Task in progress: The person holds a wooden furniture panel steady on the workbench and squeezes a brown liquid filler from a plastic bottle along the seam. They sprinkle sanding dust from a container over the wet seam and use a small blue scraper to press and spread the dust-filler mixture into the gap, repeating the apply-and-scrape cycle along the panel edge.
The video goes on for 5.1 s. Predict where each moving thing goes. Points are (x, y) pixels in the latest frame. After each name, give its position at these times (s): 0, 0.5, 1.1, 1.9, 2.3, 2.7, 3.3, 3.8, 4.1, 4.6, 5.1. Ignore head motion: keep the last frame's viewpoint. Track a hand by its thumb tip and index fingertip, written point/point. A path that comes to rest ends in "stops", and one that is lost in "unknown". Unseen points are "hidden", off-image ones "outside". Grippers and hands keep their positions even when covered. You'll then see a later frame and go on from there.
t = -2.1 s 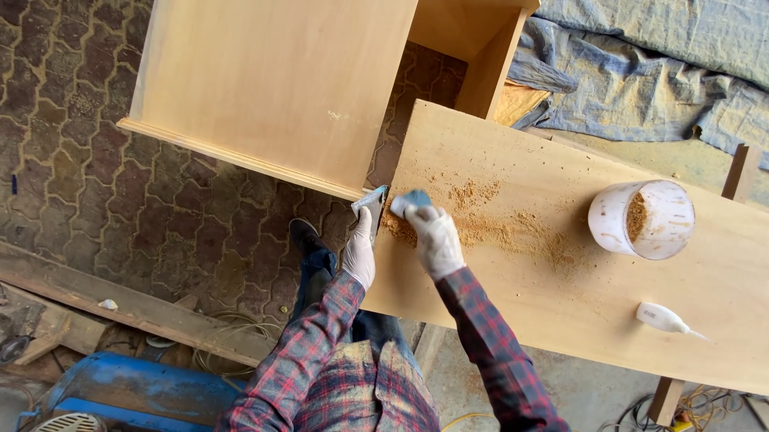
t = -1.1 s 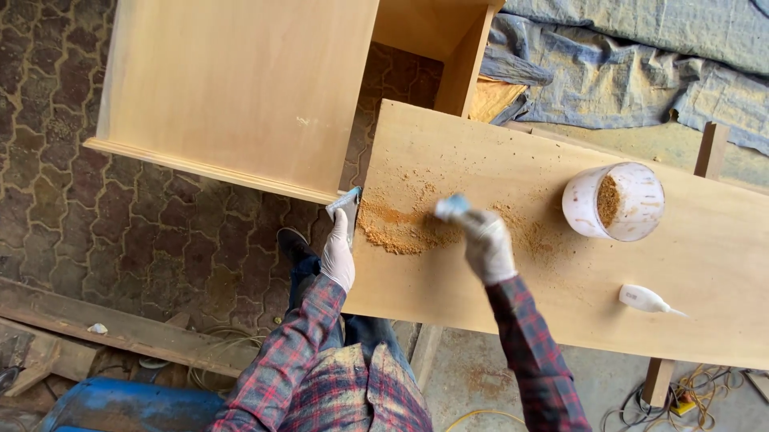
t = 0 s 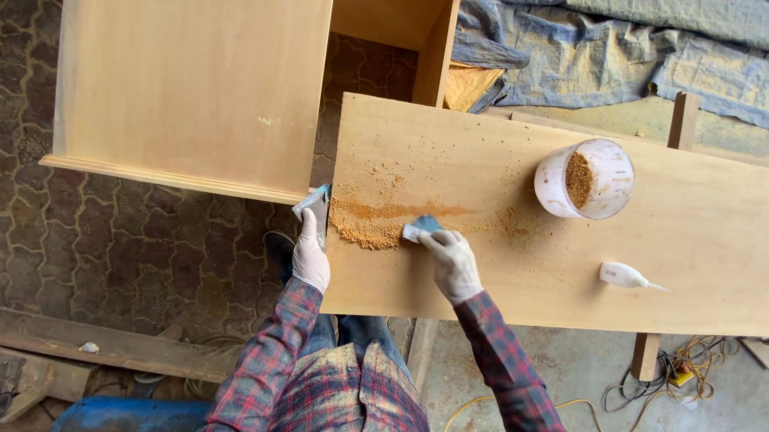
small blue scraper: (422, 228) (459, 202) (441, 220) (474, 208) (428, 194) (428, 210) (412, 201) (406, 218) (437, 203) (430, 208) (431, 230)
right hand: (437, 242)/(426, 232) (471, 215)/(462, 203) (456, 236)/(441, 223) (475, 231)/(472, 206) (432, 216)/(422, 194) (421, 226)/(421, 208) (427, 217)/(412, 207) (417, 234)/(401, 221) (446, 221)/(435, 206) (445, 220)/(429, 214) (441, 248)/(425, 233)

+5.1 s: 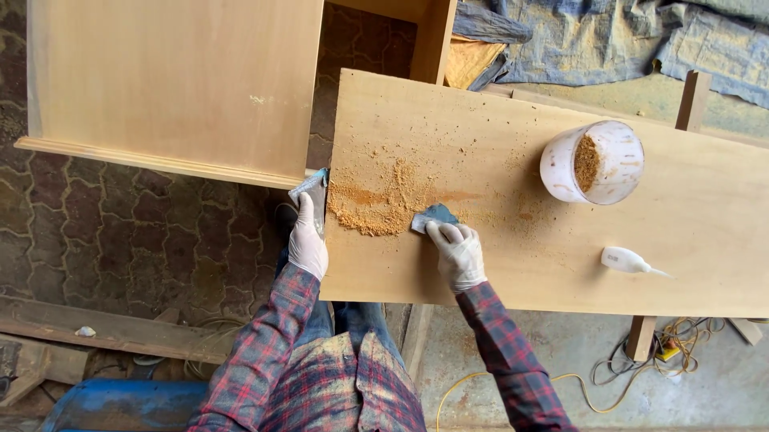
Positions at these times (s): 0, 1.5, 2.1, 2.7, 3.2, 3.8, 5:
small blue scraper: (434, 220) (385, 193) (365, 224) (378, 204) (342, 194) (374, 208) (353, 183)
wide metal scraper blade: (311, 191) (310, 191) (309, 191) (309, 195) (307, 193) (314, 189) (318, 170)
left hand: (302, 195)/(322, 196) (294, 198)/(316, 193) (292, 197)/(315, 190) (293, 199)/(320, 190) (293, 201)/(317, 190) (305, 193)/(325, 190) (307, 160)/(335, 166)
right hand: (443, 237)/(428, 223) (390, 211)/(373, 196) (372, 238)/(351, 224) (374, 227)/(354, 207) (341, 212)/(320, 197) (374, 231)/(360, 217) (356, 184)/(337, 171)

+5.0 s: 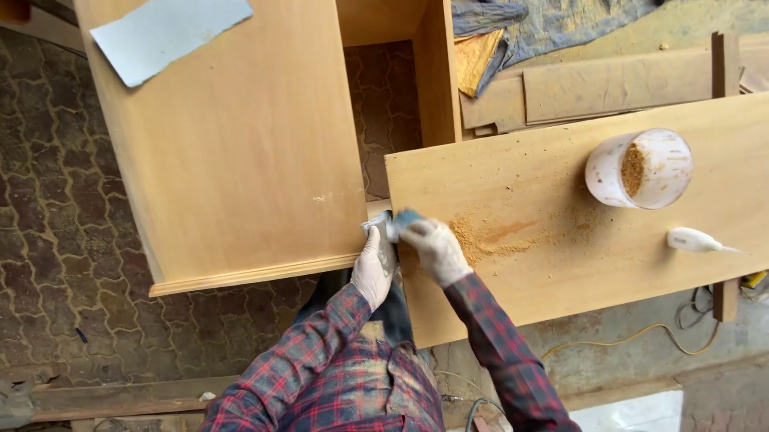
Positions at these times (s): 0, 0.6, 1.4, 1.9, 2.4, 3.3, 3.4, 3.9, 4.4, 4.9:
small blue scraper: (405, 222) (490, 204) (548, 251) stops
wide metal scraper blade: (381, 230) (379, 236) (383, 245) (374, 232) (365, 223) stops
white plastic squeeze bottle: (693, 240) (693, 240) (701, 253) (580, 261) (423, 231) (415, 225) stops
left hand: (370, 226)/(393, 221) (371, 234)/(383, 241) (375, 238)/(387, 232) (372, 229)/(389, 225) (357, 216)/(374, 214) stops
right hand: (420, 234)/(401, 229) (507, 223)/(494, 209) (676, 241)/(735, 258) (566, 258)/(583, 241) (428, 233)/(431, 220) (425, 226)/(425, 214) (425, 226)/(424, 215) (427, 227)/(425, 214) (427, 225)/(423, 212) (433, 226)/(427, 217)

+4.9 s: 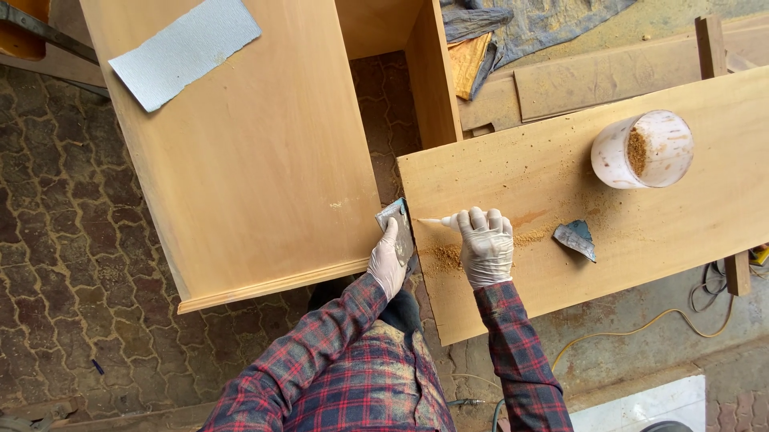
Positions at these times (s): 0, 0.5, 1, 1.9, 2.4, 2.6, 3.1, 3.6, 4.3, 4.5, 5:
wide metal scraper blade: (396, 223) (396, 223) (395, 223) (393, 223) (393, 223) (394, 223) (394, 226) (395, 226) (392, 226) (390, 226) (403, 247)
white plastic squeeze bottle: (454, 222) (453, 221) (458, 219) (479, 220) (492, 216) (485, 219) (449, 221) (457, 220) (478, 221) (488, 220) (372, 172)
left hand: (390, 220)/(407, 214) (391, 220)/(408, 215) (390, 219)/(407, 213) (387, 219)/(402, 212) (386, 219)/(400, 212) (388, 219)/(403, 212) (387, 219)/(405, 215) (388, 220)/(404, 215) (387, 222)/(403, 215) (385, 223)/(400, 216) (412, 250)/(420, 246)
right hand: (468, 224)/(463, 215) (459, 217)/(462, 212) (474, 220)/(468, 210) (492, 220)/(487, 212) (500, 215)/(501, 213) (493, 216)/(494, 216) (459, 221)/(455, 214) (468, 221)/(464, 213) (485, 220)/(486, 218) (497, 219)/(496, 218) (357, 179)/(367, 161)

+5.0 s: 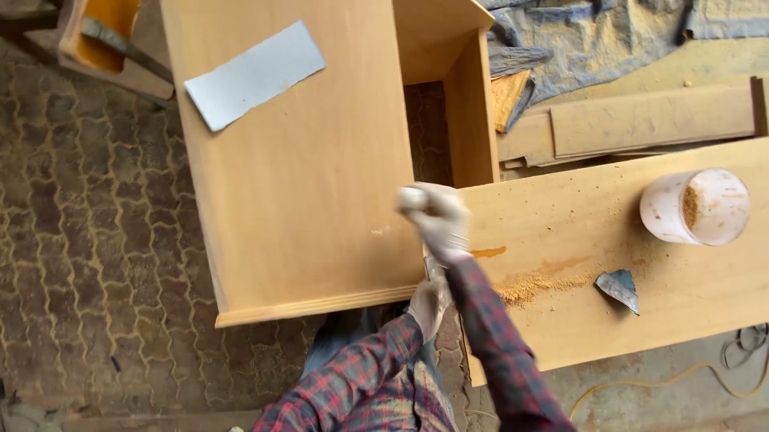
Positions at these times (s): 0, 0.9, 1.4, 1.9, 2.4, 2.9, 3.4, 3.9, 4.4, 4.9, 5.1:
small blue scraper: (619, 288) (636, 275) (520, 306) (503, 270) (511, 259) (476, 264) (485, 269) (518, 248) (496, 267) (506, 247) (504, 256)
white plastic squeeze bottle: (413, 199) (326, 187) stops
left hand: (445, 276)/(451, 272) (436, 276)/(445, 274) (445, 286)/(453, 274) (445, 277)/(457, 268) (437, 264)/(450, 256) (433, 259)/(446, 250) stops
right hand: (399, 207)/(410, 189) (618, 286)/(638, 273) (522, 307)/(508, 291) (504, 277)/(490, 260) (505, 267)/(498, 251) (479, 273)/(467, 259) (481, 275)/(470, 259) (498, 259)/(496, 234) (494, 274)/(484, 259) (506, 255)/(495, 242) (504, 260)/(497, 255)

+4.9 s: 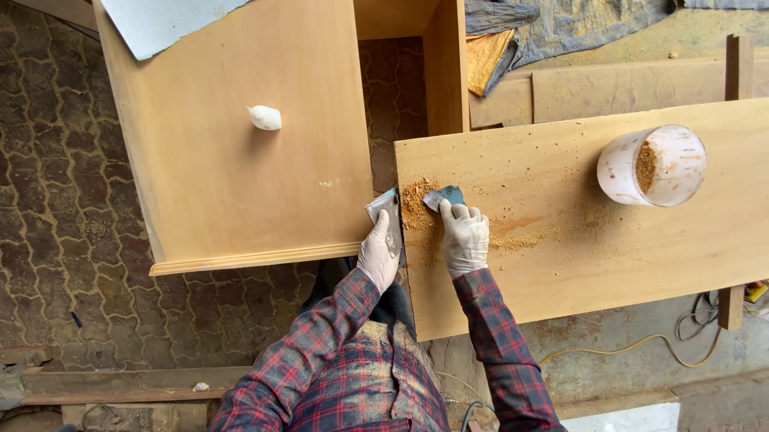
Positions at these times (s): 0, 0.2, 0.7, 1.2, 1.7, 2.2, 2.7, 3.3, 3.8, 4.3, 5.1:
small blue scraper: (443, 198) (444, 209) (441, 212) (458, 188) (439, 199) (455, 219) (449, 227) (454, 214) (454, 200) (425, 164) (414, 212)
right hand: (458, 216)/(447, 202) (457, 221)/(449, 216) (455, 226)/(442, 212) (468, 203)/(458, 188) (451, 218)/(433, 200) (472, 233)/(453, 221) (463, 245)/(447, 227) (468, 232)/(453, 217) (468, 216)/(451, 197) (435, 177)/(416, 164) (420, 233)/(408, 212)

